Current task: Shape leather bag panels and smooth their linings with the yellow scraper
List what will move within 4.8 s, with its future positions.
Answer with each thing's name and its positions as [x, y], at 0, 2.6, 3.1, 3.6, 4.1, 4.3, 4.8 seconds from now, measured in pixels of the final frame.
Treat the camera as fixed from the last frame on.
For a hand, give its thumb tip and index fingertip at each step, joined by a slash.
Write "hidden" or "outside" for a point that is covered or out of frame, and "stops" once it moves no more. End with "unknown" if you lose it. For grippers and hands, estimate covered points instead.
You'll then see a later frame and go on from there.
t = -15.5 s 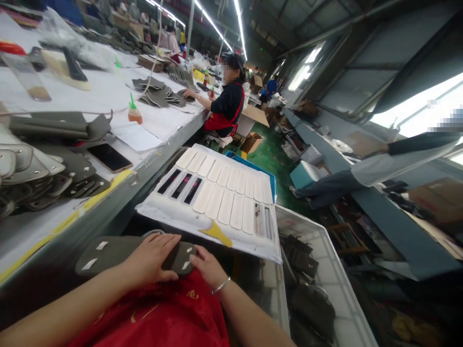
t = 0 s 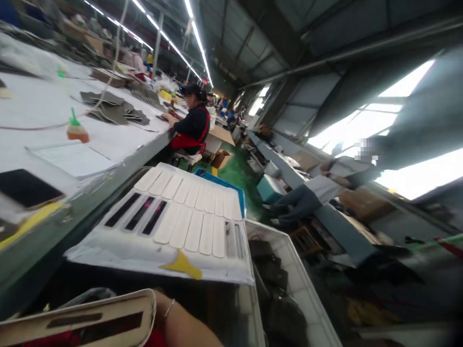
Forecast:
olive leather bag shell with cream interior: hidden [69, 344] [69, 344] outside outside [84, 343] [46, 343]
bag lining insert with white base: [218, 236] [157, 230] [102, 240] [108, 274] [98, 304] [108, 306] [65, 319]

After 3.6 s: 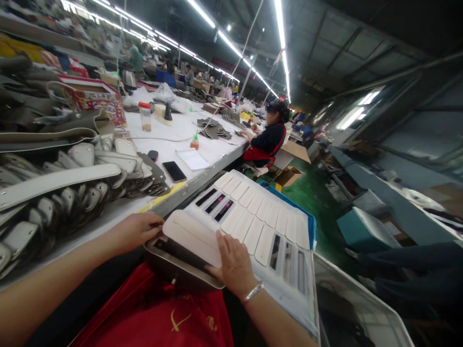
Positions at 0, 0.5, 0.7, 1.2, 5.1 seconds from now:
olive leather bag shell with cream interior: [182, 270] [180, 270] [186, 271] [172, 258] [176, 267]
bag lining insert with white base: [194, 239] [185, 256] [189, 262] [169, 255] [174, 267]
left hand: [160, 229]/[162, 229] [162, 232]/[161, 222] [163, 236]/[165, 222] [173, 282]/[188, 253] [152, 233]/[142, 244]
right hand: [209, 265]/[217, 232] [197, 273]/[193, 246] [198, 279]/[195, 250] [186, 274]/[185, 244] [224, 268]/[222, 281]

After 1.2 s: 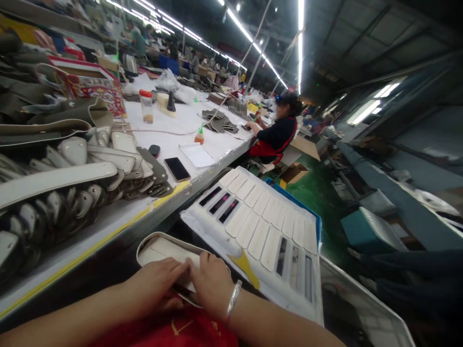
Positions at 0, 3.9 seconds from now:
olive leather bag shell with cream interior: [172, 268] [177, 277]
bag lining insert with white base: [170, 258] [183, 267]
left hand: [174, 307]/[191, 270] [150, 245]/[139, 256]
right hand: [188, 294]/[187, 258] [231, 285]/[228, 298]

